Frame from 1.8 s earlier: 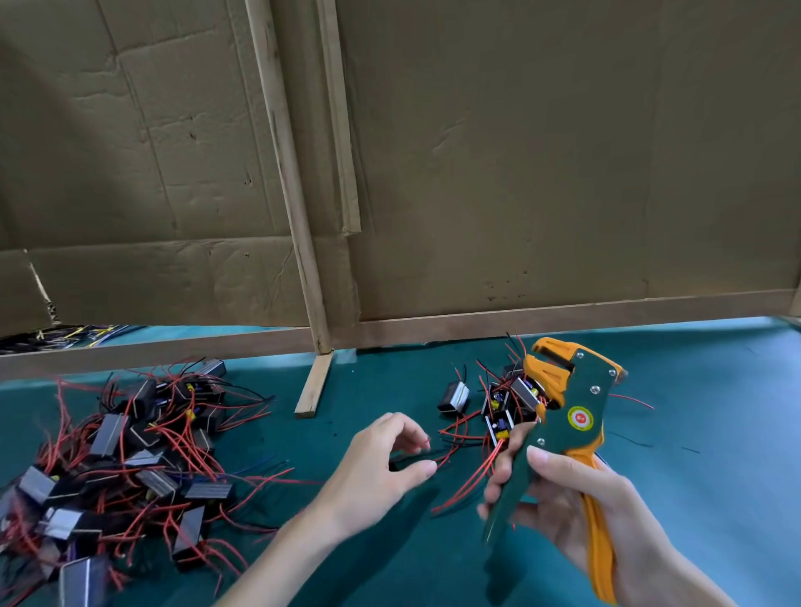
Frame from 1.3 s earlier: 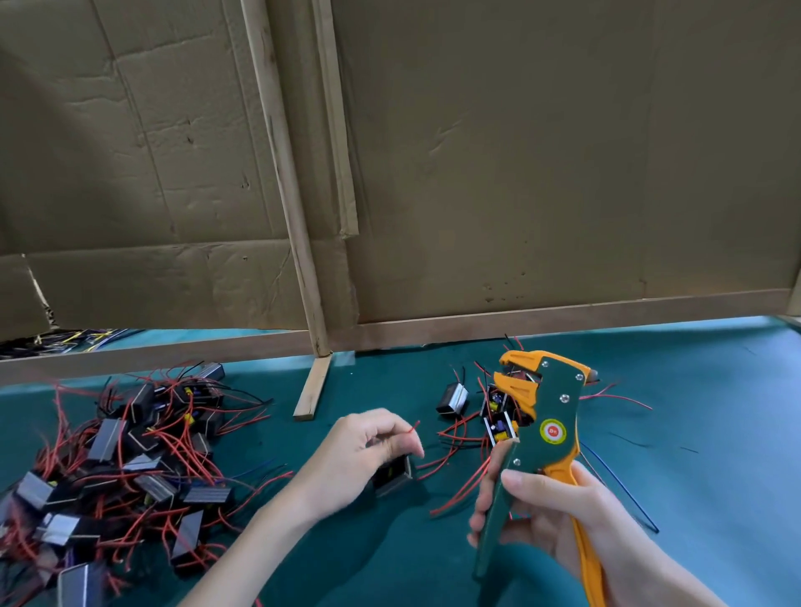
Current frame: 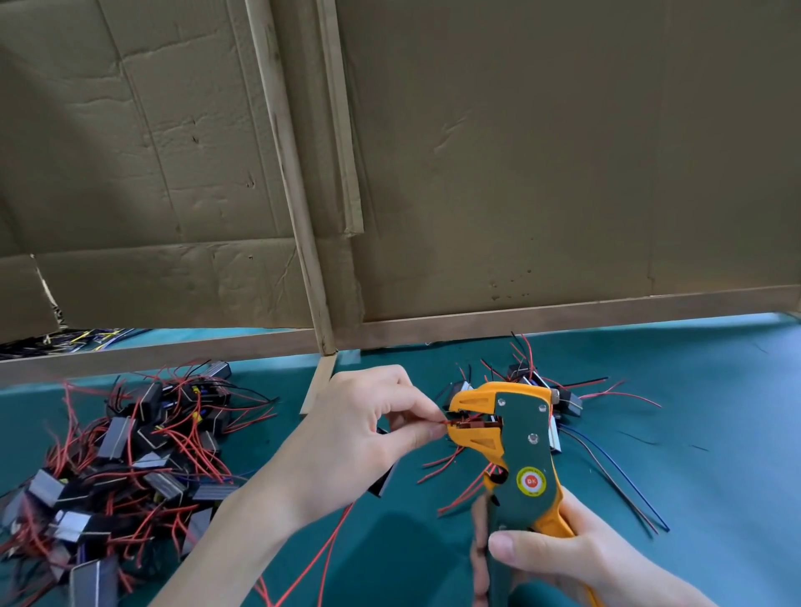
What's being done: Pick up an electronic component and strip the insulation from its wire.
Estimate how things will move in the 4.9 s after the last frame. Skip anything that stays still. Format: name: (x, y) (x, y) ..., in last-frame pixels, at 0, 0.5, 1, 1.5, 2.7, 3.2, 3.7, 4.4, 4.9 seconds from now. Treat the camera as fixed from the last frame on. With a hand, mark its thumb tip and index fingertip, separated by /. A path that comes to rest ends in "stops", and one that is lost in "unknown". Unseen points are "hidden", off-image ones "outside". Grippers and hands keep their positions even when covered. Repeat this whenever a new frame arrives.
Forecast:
green and orange wire stripper: (527, 481) (537, 479) (625, 406) (601, 415) (577, 426) (575, 424) (569, 426) (557, 433) (550, 439)
small black wired component: (382, 479) (386, 473) (469, 432) hidden hidden hidden hidden hidden hidden
small black wired component: hidden hidden hidden hidden hidden (343, 368) (386, 465) (402, 468) (405, 476)
left hand: (449, 430)/(457, 428) (444, 427)/(449, 428) (470, 373)/(478, 374) (419, 378)/(426, 366) (210, 422)/(214, 408) (354, 372)/(341, 366) (409, 465)/(389, 454) (422, 431)/(412, 433) (437, 447)/(419, 444)
right hand: (477, 539)/(465, 536) (474, 550)/(462, 510) (589, 445)/(561, 419) (573, 482)/(539, 440) (531, 498)/(504, 461) (526, 487)/(502, 458) (517, 481)/(499, 462) (508, 498)/(490, 478) (499, 505)/(484, 483)

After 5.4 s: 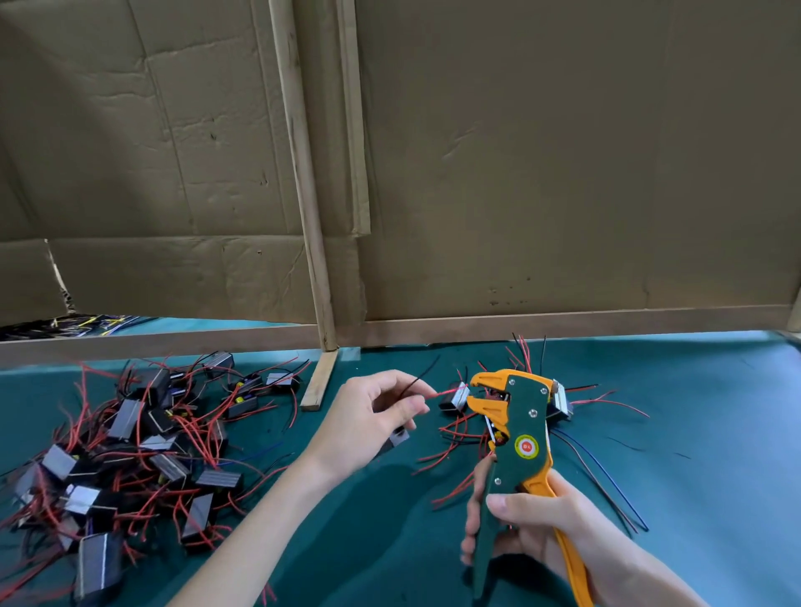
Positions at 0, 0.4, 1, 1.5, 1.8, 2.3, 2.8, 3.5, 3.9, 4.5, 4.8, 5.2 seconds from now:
green and orange wire stripper: (523, 447) (526, 448) (521, 459) (522, 468) (533, 453) (524, 458) (522, 464) (522, 470) (528, 467) (584, 421) (571, 428) (542, 439)
small black wired component: (394, 438) (389, 451) (392, 460) (384, 455) (390, 459) (386, 454) (386, 456) (387, 459) (384, 461) (484, 427) (465, 451) (465, 451)
left hand: (421, 400)/(433, 399) (435, 393)/(434, 404) (453, 409)/(447, 418) (446, 413)/(441, 422) (441, 401)/(435, 404) (435, 382)/(439, 402) (440, 394)/(446, 415) (441, 398)/(446, 421) (443, 400)/(448, 422) (486, 358)/(500, 360) (392, 369)/(404, 361) (190, 387)/(150, 376)
right hand: (477, 518)/(467, 498) (477, 514)/(466, 496) (476, 525)/(466, 505) (464, 522)/(472, 523) (472, 520)/(487, 511) (473, 520)/(462, 503) (471, 520)/(464, 506) (470, 528)/(466, 517) (470, 527)/(473, 517) (539, 474)/(512, 451) (528, 488)/(503, 458) (503, 512)/(482, 480)

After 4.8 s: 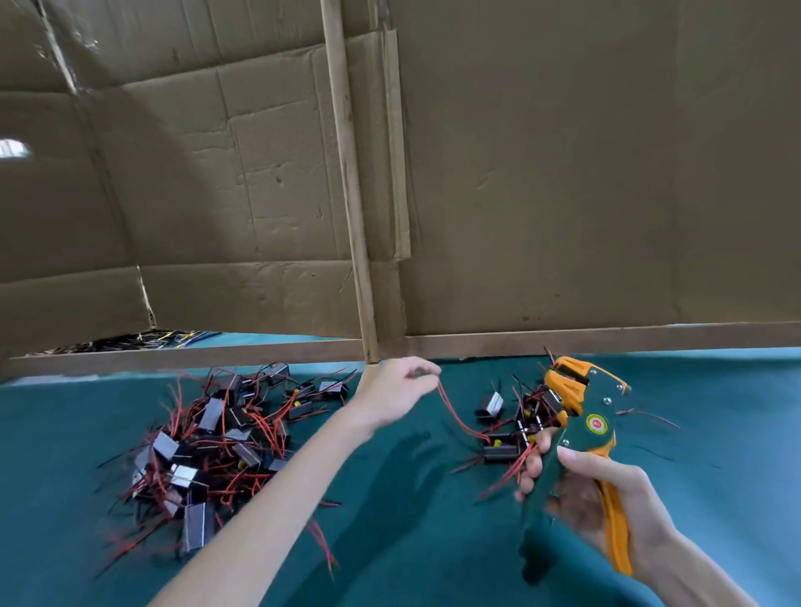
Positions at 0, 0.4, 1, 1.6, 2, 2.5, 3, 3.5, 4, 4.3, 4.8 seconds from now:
green and orange wire stripper: (592, 424) (567, 433) (563, 434) (552, 437) (551, 438) (550, 441) (551, 441) stops
pile of wired components: (222, 449) (223, 456) (256, 462) stops
small black wired component: hidden hidden hidden hidden hidden (288, 318) (381, 443) (397, 442) (413, 441) (448, 457) (442, 467)
left hand: (433, 376)/(443, 369) (258, 390)/(224, 381) (320, 371)/(307, 392) (287, 382)/(279, 380) (285, 382)/(274, 392) (278, 323)/(281, 343) (379, 453)/(373, 452) (396, 407)/(385, 406) (422, 407)/(416, 407) (455, 419)/(440, 411) (448, 428)/(437, 421)
right hand: (554, 472)/(533, 452) (532, 492)/(515, 470) (520, 481)/(510, 470) (512, 486)/(504, 479) (510, 487)/(500, 477) (512, 493)/(499, 484) (512, 490)/(501, 483) (513, 489)/(500, 485) (519, 491)/(504, 480) stops

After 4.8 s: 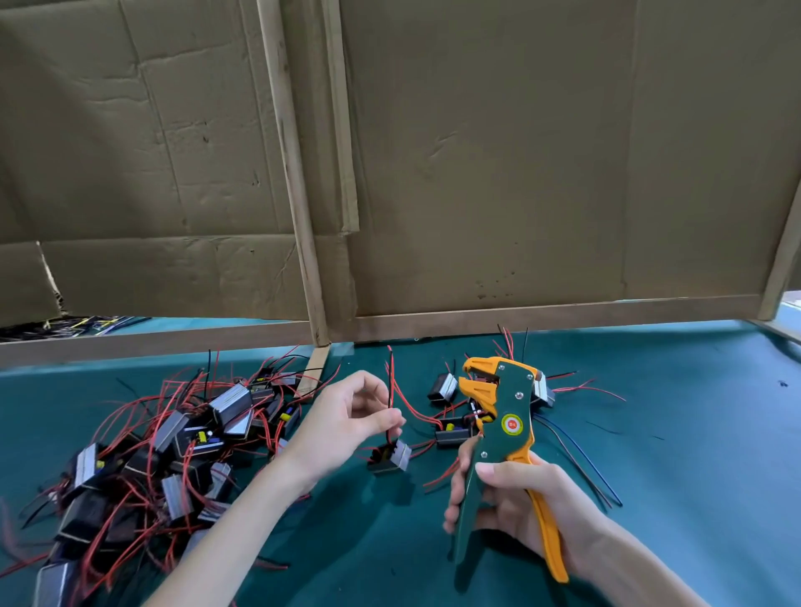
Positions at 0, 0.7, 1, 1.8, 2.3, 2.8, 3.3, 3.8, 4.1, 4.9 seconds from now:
green and orange wire stripper: (508, 426) (497, 438) (495, 442) (488, 455) (483, 459) (478, 455) (486, 456) (485, 460) (481, 464) (490, 454)
small black wired component: (389, 458) (363, 456) (358, 461) (353, 464) (353, 466) (353, 470) hidden hidden hidden hidden
left hand: (396, 416)/(384, 409) (400, 390)/(420, 387) (416, 395)/(428, 399) (424, 398)/(427, 419) (413, 397)/(419, 421) (376, 370)/(384, 394) (414, 398)/(426, 431) (413, 409)/(419, 446) (409, 412)/(408, 449) (399, 375)/(418, 402)
right hand: (467, 480)/(453, 468) (456, 500)/(446, 488) (455, 505)/(446, 491) (444, 509)/(441, 500) (429, 512)/(442, 505) (431, 520)/(429, 503) (437, 518)/(431, 504) (442, 523)/(439, 510) (434, 520)/(442, 514) (443, 519)/(433, 502)

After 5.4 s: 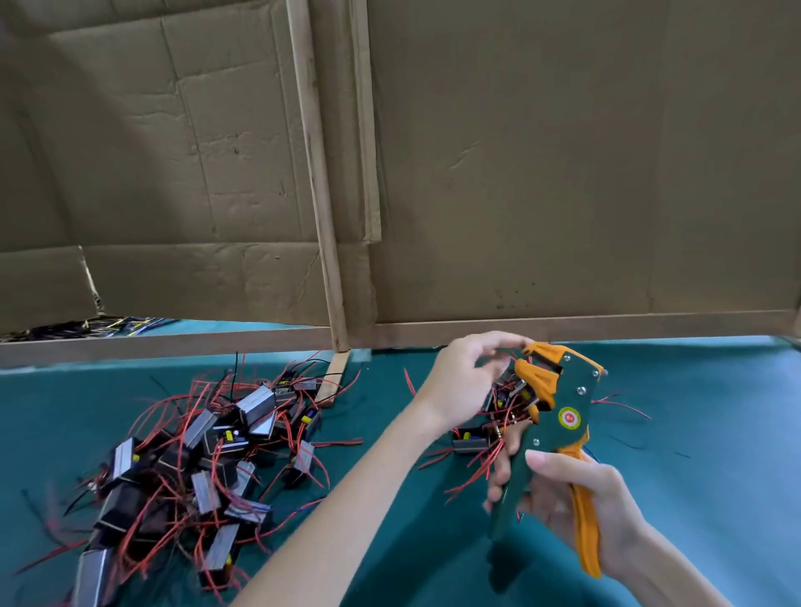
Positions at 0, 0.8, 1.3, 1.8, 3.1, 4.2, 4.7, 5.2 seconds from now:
green and orange wire stripper: (564, 419) (544, 428) (534, 435) (522, 449) (512, 465) (509, 461) (507, 466) (512, 469)
small black wired component: hidden (381, 382) (401, 434) (385, 453) (382, 461) hidden hidden hidden
left hand: (502, 357)/(530, 350) (369, 355)/(369, 355) (419, 385)/(417, 384) (431, 385)/(446, 397) (448, 408)/(444, 415) (444, 400)/(446, 410) (442, 408)/(444, 414) (430, 406)/(436, 413)
right hand: (520, 468)/(500, 453) (499, 476)/(484, 468) (490, 488)/(477, 475) (480, 506)/(470, 490) (459, 505)/(472, 496) (465, 515)/(456, 498) (463, 516)/(459, 504) (456, 506)/(472, 515)

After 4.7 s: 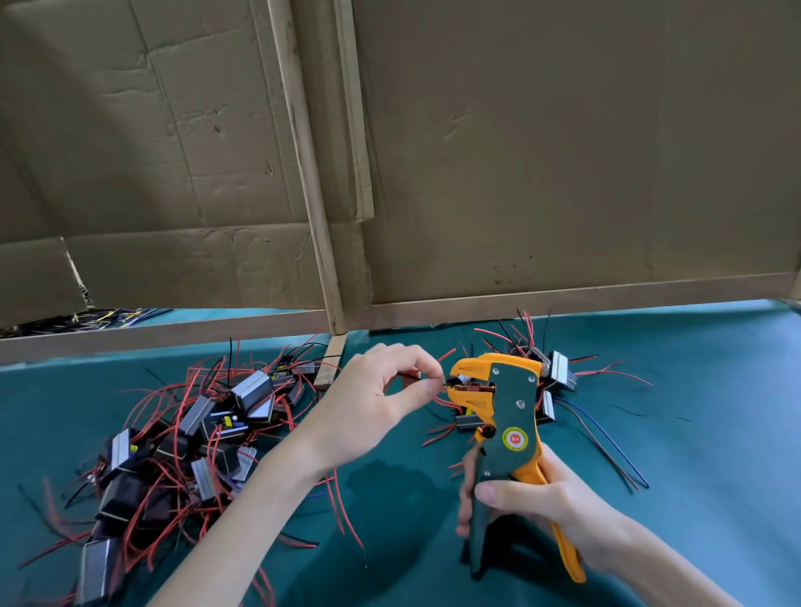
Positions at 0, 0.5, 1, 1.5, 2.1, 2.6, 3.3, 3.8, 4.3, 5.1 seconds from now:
green and orange wire stripper: (512, 438) (517, 441) (569, 388) (567, 388) (557, 393) (558, 393) (557, 394) (550, 400) (517, 431) (515, 428)
small black wired component: hidden hidden (441, 412) (487, 385) hidden hidden hidden hidden hidden hidden
small black wired component: (303, 441) (303, 441) (303, 441) (303, 441) (348, 407) (411, 460) (424, 463) (425, 448) (416, 439) hidden
left hand: (444, 383)/(446, 389) (432, 381)/(438, 388) (466, 336)/(476, 341) (454, 360)/(429, 288) (352, 406)/(339, 403) (405, 466)/(402, 439) (388, 474)/(397, 464) (432, 397)/(442, 392) (440, 381)/(427, 373) (453, 385)/(456, 378)
right hand: (470, 489)/(464, 478) (462, 480)/(478, 488) (516, 437)/(499, 424) (519, 432)/(500, 422) (510, 441)/(493, 430) (514, 440)/(494, 431) (512, 441)/(493, 432) (505, 450)/(487, 439) (480, 483)/(468, 468) (477, 482)/(467, 468)

